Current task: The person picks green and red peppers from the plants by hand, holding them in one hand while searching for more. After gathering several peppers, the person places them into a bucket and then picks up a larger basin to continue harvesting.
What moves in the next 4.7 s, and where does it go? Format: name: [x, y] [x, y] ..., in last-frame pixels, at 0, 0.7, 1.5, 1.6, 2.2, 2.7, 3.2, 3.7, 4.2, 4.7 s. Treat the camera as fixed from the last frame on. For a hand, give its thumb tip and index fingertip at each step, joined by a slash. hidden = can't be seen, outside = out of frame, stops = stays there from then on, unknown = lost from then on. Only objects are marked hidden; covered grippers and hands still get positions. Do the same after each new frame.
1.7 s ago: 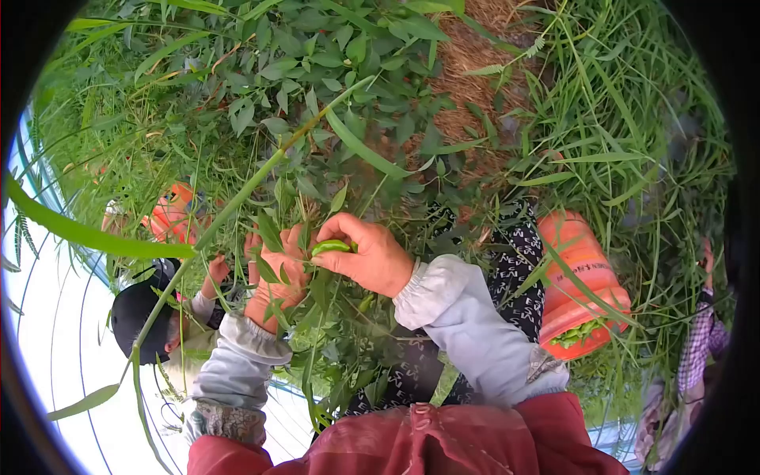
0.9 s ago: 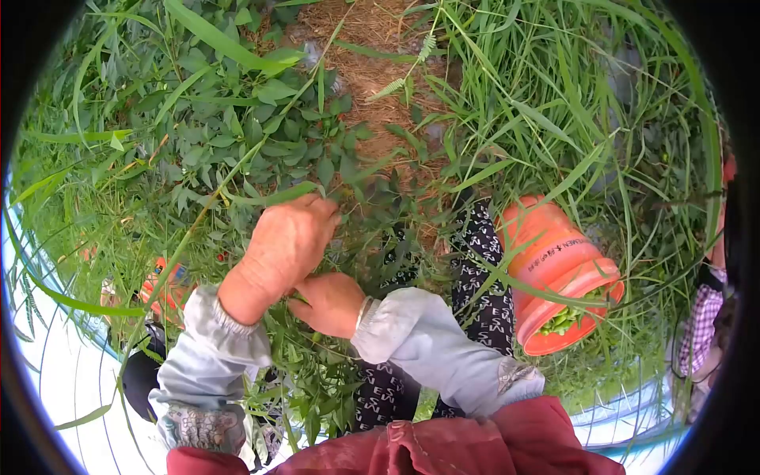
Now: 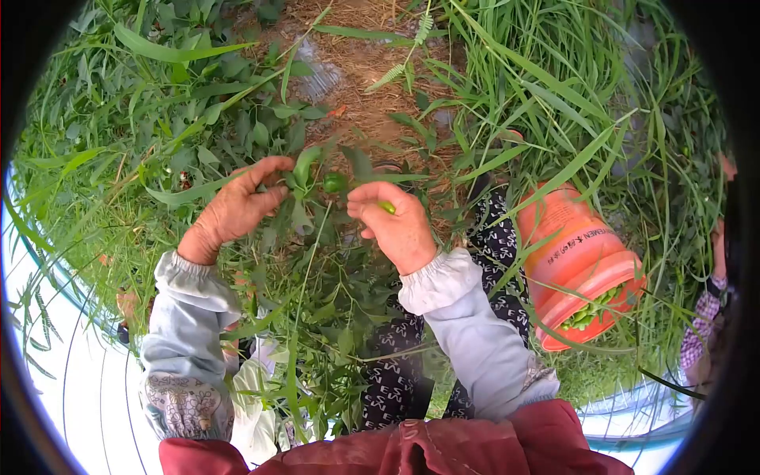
bunch of green peppers: [386, 208] [357, 208] [320, 295] [306, 350] [355, 225] [349, 252] [361, 209] [359, 202] [371, 197] [377, 195]
left hand: [283, 198]/[292, 172] [300, 215]/[317, 178] [328, 233]/[338, 195] [327, 212]/[333, 180] [308, 225]/[311, 198] [304, 230]/[314, 212] [313, 214]/[315, 208] [337, 238]/[329, 224] [324, 301]/[333, 294] [307, 190]/[325, 161]
right hand: [356, 210]/[350, 202] [329, 217]/[331, 207] [301, 297]/[308, 283] [289, 347]/[292, 333] [330, 231]/[341, 199] [328, 243]/[337, 239] [355, 190]/[342, 201] [365, 177]/[359, 179] [379, 171]/[372, 183] [387, 164]/[362, 169]

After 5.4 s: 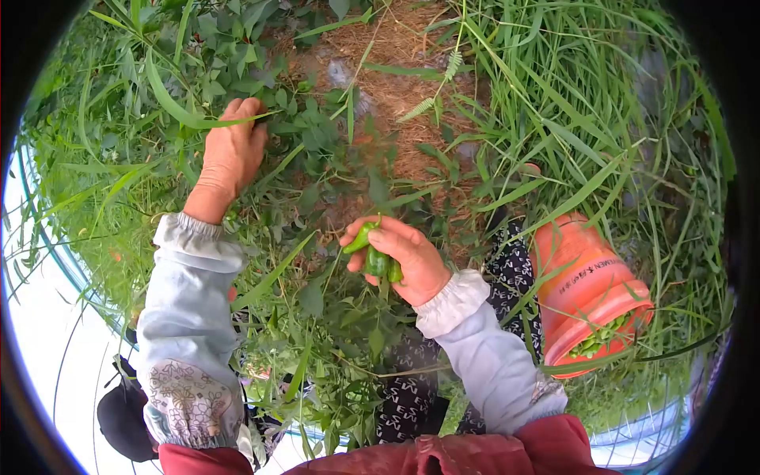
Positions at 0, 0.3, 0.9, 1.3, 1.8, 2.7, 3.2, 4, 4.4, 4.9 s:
bunch of green peppers: [375, 253] [379, 249] [381, 249] [396, 230] [426, 214] [428, 211] [435, 202] [403, 214] [399, 210] [393, 208]
left hand: [253, 129]/[258, 111] [266, 157]/[267, 139] [328, 238]/[319, 216] [386, 234]/[367, 186] [323, 215]/[332, 184] [373, 241]/[371, 237] [331, 219]/[340, 218] [366, 237]/[364, 238] [365, 253]/[361, 246] [330, 273]/[324, 235]
right hand: [375, 234]/[354, 233] [377, 227]/[357, 229] [379, 228]/[358, 229] [358, 259]/[356, 227] [403, 209]/[396, 203] [403, 205]/[396, 198] [423, 188]/[410, 188] [392, 207]/[381, 202] [395, 198]/[384, 200] [389, 191]/[375, 192]

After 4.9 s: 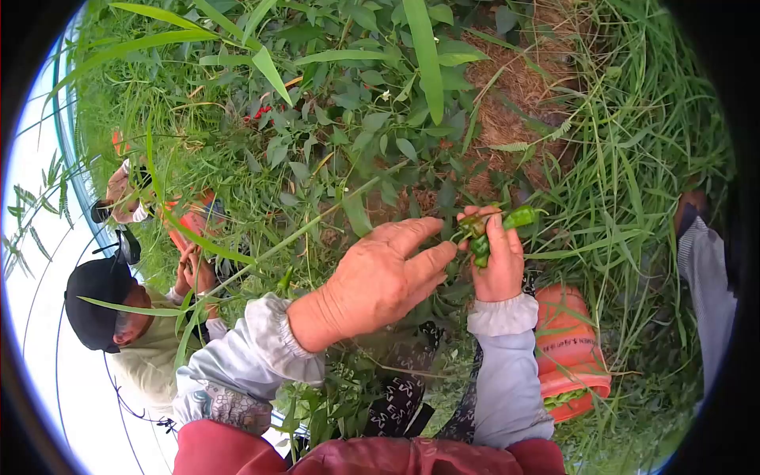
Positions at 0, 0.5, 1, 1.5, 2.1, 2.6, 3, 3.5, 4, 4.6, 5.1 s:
bunch of green peppers: [493, 233] [461, 239] [449, 236] [454, 235] [460, 230] [462, 227] [459, 231] [457, 229] [460, 227] [469, 228] [529, 291]
small green pepper: hidden hidden hidden hidden [312, 244] [313, 219] [314, 199] [316, 174] [338, 90] [339, 97] [369, 155]
red pepper: hidden hidden hidden hidden hidden hidden hidden hidden hidden [346, 87] [382, 138]
left hand: [430, 272]/[455, 237] [302, 200]/[305, 195] [332, 199]/[339, 189] [330, 210]/[334, 217] [331, 235]/[318, 234] [266, 172]/[273, 161] [331, 121]/[316, 114] [334, 171]/[331, 164] [348, 88]/[350, 78] [353, 104]/[354, 90] [391, 151]/[396, 130]
right hand: [498, 217]/[482, 211] [453, 234]/[439, 228] [437, 236]/[426, 232] [442, 233]/[431, 230] [446, 230]/[436, 225] [451, 228]/[439, 223] [445, 229]/[435, 226] [444, 231]/[433, 227] [446, 228]/[436, 225] [455, 230]/[443, 225] [519, 300]/[502, 288]

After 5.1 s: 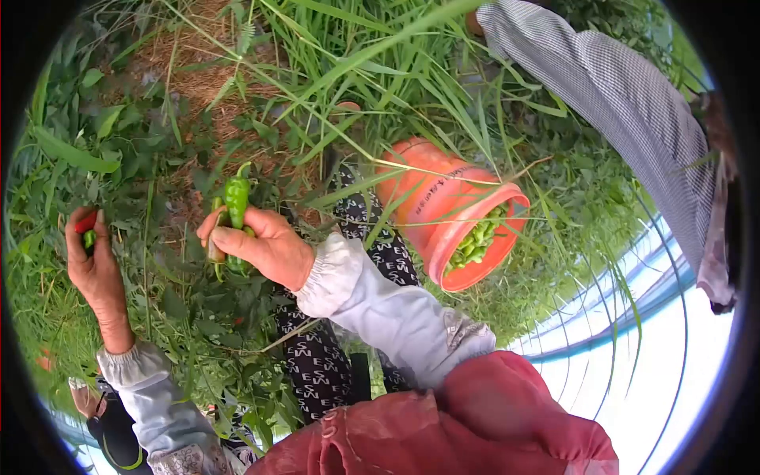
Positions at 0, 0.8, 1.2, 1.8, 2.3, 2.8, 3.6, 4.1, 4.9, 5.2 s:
small green pepper: [88, 239] [438, 280] [403, 271] [469, 235] hidden hidden hidden hidden hidden hidden
red pepper: [85, 221] [453, 269] [417, 258] [483, 225] hidden hidden hidden hidden hidden hidden
left hand: [97, 221]/[88, 207] [466, 288]/[462, 281] [432, 271]/[423, 269] [499, 239]/[487, 239] [402, 162]/[397, 150] [113, 222]/[114, 206] [113, 192]/[114, 183] [126, 225]/[120, 213] [154, 236]/[167, 206] [139, 175]/[126, 162]
right hand: [220, 236]/[208, 237] [461, 301]/[461, 257] [426, 287]/[404, 258] [406, 280]/[389, 279] [305, 280]/[301, 260] [221, 287]/[221, 279] [236, 193]/[224, 170] [142, 235]/[155, 223] [197, 195]/[184, 185] [229, 222]/[219, 212]

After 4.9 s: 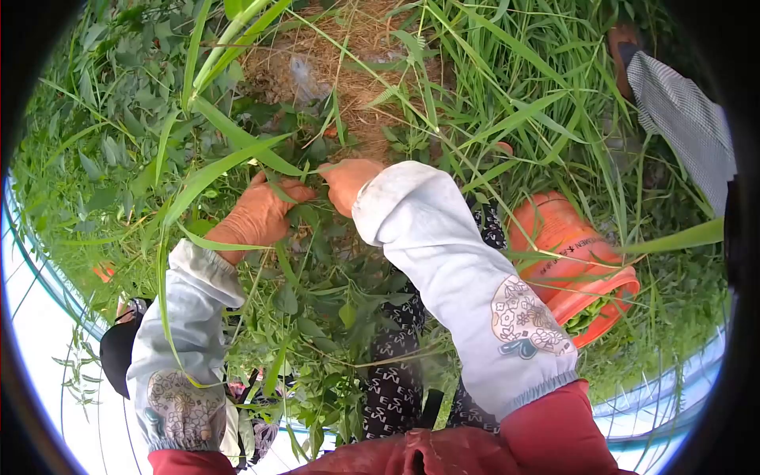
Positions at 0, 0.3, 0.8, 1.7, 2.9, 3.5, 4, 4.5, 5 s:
green peppers with leaves: hidden hidden hidden [390, 204] hidden [343, 210] [446, 229] [432, 243] [413, 238]
left hand: [282, 218]/[305, 194] [279, 153]/[265, 135] [282, 184]/[291, 175] [283, 196]/[289, 181] [288, 198]/[293, 186] [284, 189]/[274, 181] [311, 165]/[313, 126] [418, 268]/[430, 217] [375, 253]/[374, 241]
right hand: [340, 192]/[325, 177] [365, 228]/[354, 214] [379, 210]/[374, 193] [397, 190]/[398, 184] [306, 178]/[302, 152] [334, 231]/[336, 212] [450, 193]/[435, 178] [415, 264]/[409, 232] [383, 252]/[391, 228]

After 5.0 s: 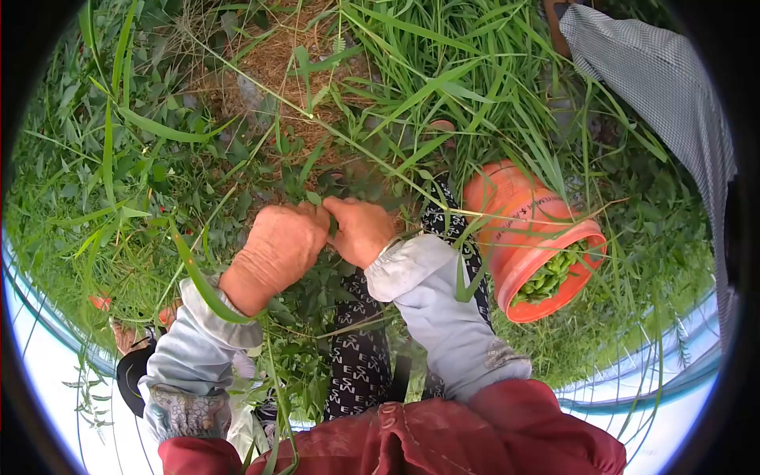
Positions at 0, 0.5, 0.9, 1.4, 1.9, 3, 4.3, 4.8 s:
green peppers with leaves: [342, 215] [329, 213] [338, 192] [336, 183] [344, 171] [303, 193] [300, 201] [303, 201]
pointed green pepper: hidden hidden hidden hidden hidden hidden [272, 147] [284, 170]
left hand: [312, 232]/[310, 222] [303, 227]/[305, 211] [308, 189]/[296, 158] [341, 199]/[330, 175] [338, 193]/[330, 196] [210, 115]/[214, 105] [255, 174]/[248, 158] [228, 186]/[218, 178]
right hand: [322, 232]/[328, 210] [316, 228]/[319, 211] [338, 163]/[337, 158] [346, 155]/[345, 148] [351, 149]/[355, 138] [305, 172]/[300, 160] [287, 176]/[288, 155] [285, 173]/[284, 160]

